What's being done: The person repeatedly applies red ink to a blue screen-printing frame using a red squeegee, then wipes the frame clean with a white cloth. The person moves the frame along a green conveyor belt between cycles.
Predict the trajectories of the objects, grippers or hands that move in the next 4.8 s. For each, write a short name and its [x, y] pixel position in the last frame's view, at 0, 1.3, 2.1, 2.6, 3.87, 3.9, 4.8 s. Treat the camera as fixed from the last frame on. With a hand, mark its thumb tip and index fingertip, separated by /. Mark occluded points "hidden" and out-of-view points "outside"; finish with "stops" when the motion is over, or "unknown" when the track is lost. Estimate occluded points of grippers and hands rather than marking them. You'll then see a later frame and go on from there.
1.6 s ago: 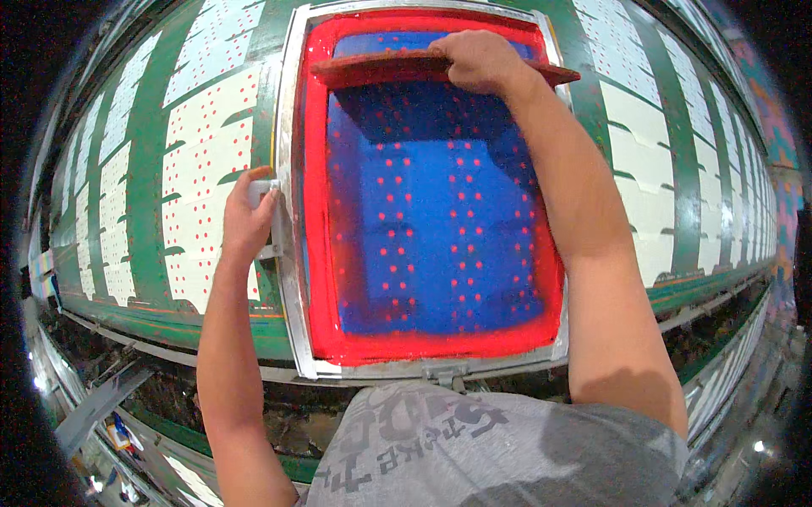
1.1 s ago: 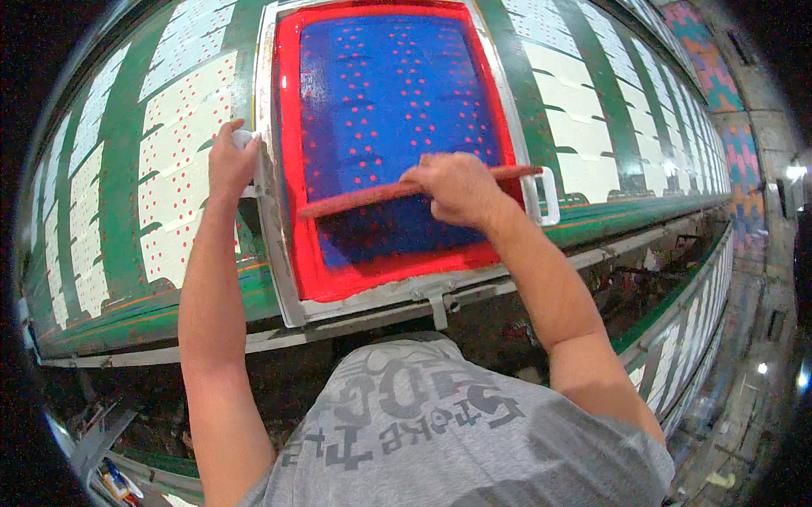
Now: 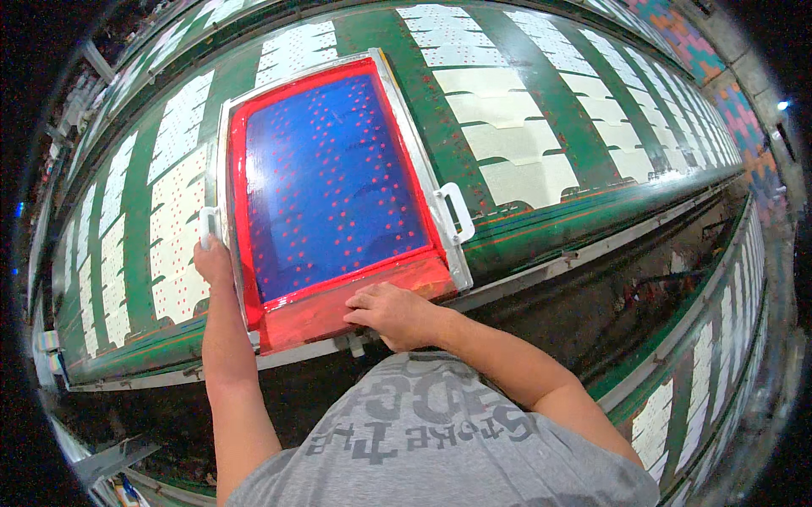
blue screen-printing frame: [330, 188] [357, 161] [509, 135] [518, 139] [503, 138] [502, 138] [491, 137]
red squeegee: [355, 304] [387, 293] [550, 243] [552, 240] [537, 196] [533, 189] [463, 59]
left hand: [211, 234]/[205, 241] [214, 223]/[218, 232] [376, 167]/[376, 177] [392, 172]/[381, 180] [411, 179]/[386, 165] [411, 181]/[386, 167] [408, 188]/[384, 176]
right hand: [379, 330]/[352, 317] [486, 199]/[483, 175] [600, 181]/[596, 172] [601, 197]/[602, 177] [556, 203]/[538, 188] [553, 195]/[534, 181] [472, 59]/[463, 57]

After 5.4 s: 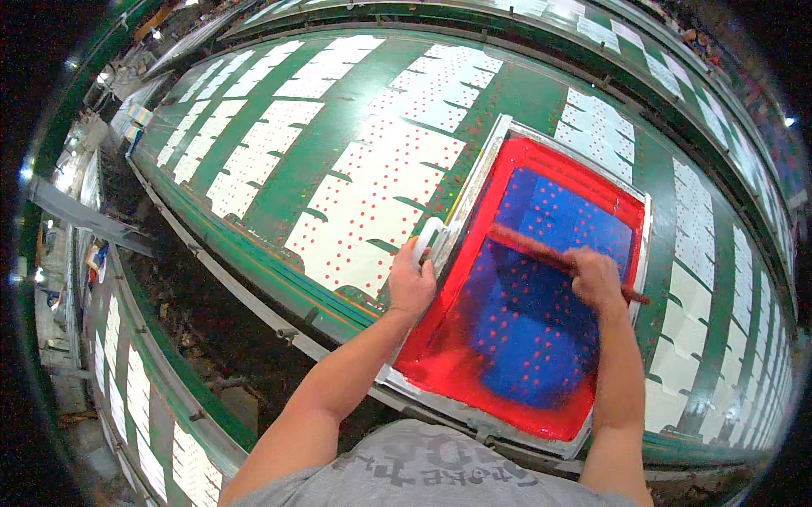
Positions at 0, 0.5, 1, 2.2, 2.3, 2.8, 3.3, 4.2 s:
blue screen-printing frame: [535, 285] [531, 289] [533, 288] [500, 285] [461, 284] [376, 306] [443, 254] [596, 332]
red squeegee: [565, 262] [509, 398] [494, 414] [442, 422] [420, 428] [386, 443] [398, 421] [403, 387]
left hand: [426, 262]/[415, 238] [431, 253]/[422, 233] [414, 249]/[409, 242] [298, 222]/[301, 225] [260, 240]/[265, 239] [206, 313]/[208, 306] [233, 209]/[237, 217] [518, 106]/[487, 90]
right hand: [578, 273]/[567, 260] [524, 410]/[515, 389] [501, 444]/[490, 421] [581, 428]/[609, 392] [563, 429]/[588, 389] [519, 420]/[527, 378] [565, 394]/[585, 359] outside/[508, 476]

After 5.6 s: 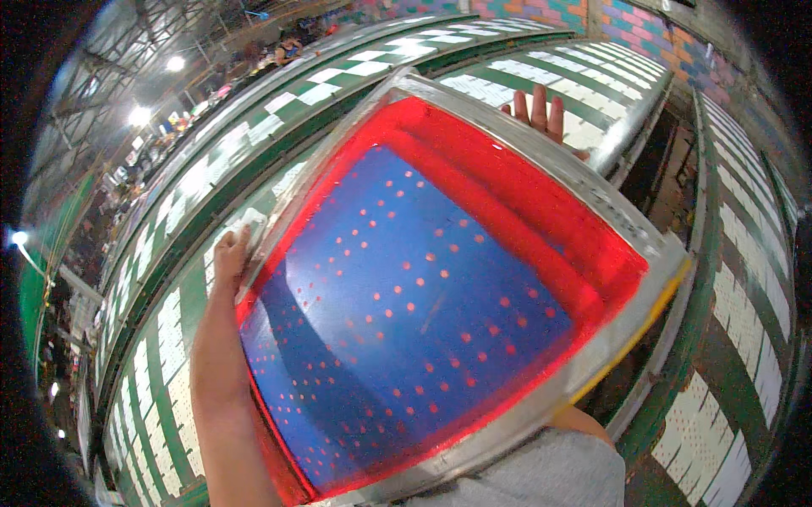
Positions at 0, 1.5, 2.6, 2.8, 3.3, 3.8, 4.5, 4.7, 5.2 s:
blue screen-printing frame: [406, 304] [375, 288] [226, 389] [209, 375] [254, 302] [352, 271] [369, 272] [372, 273] [378, 283]
red squeegee: [279, 463] [297, 452] outside [254, 495] [304, 397] [413, 351] [436, 347] stops
left hand: [246, 227]/[240, 250] [218, 276]/[213, 284] [140, 404]/[140, 411] [139, 408]/[136, 417] [179, 358]/[180, 363] [265, 340]/[267, 345] [284, 346]/[289, 353] [287, 346]/[290, 352] [298, 350]/[294, 355]
right hand: [589, 156]/[559, 95] [680, 223]/[673, 151] [287, 409]/[297, 429] [264, 381]/[262, 387] [321, 262]/[321, 250] [422, 218]/[418, 217] [444, 216]/[439, 213] [444, 224]/[442, 211] [468, 351]/[445, 344]

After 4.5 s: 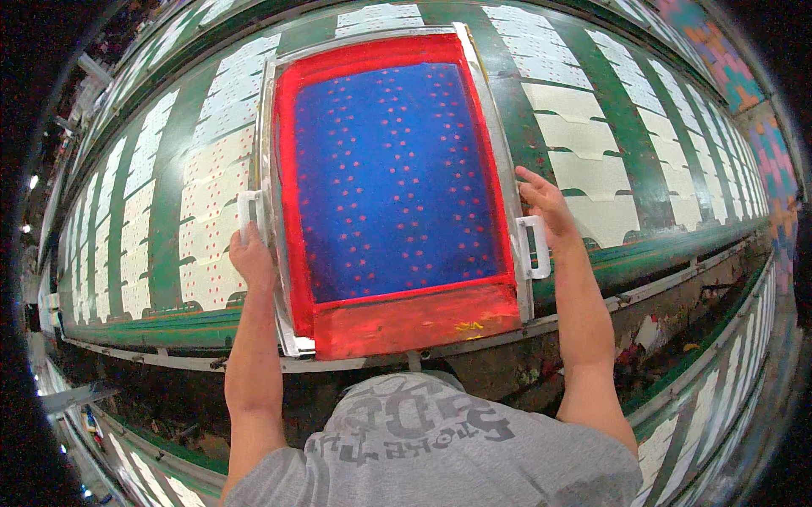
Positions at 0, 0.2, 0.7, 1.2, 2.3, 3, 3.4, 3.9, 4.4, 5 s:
red squeegee: [416, 322] [417, 321] [415, 319] [413, 304] [393, 167] [382, 108] [380, 78] [380, 86] [395, 165] [420, 310]
left hand: [249, 222]/[253, 228] [252, 222]/[255, 227] [265, 228]/[258, 229] [276, 227]/[260, 212] [268, 236]/[253, 221] [267, 240]/[254, 227] [267, 242]/[254, 228] [267, 245]/[253, 228] [269, 236]/[256, 220] [270, 224]/[257, 211]
right hand: [522, 185]/[516, 170] [515, 190]/[521, 170] [444, 350]/[427, 330] [426, 314]/[407, 295] [391, 171]/[384, 167] [378, 106]/[371, 103] [382, 75]/[372, 73] [381, 85]/[376, 82] [398, 168]/[389, 164] [416, 320]/[404, 304]

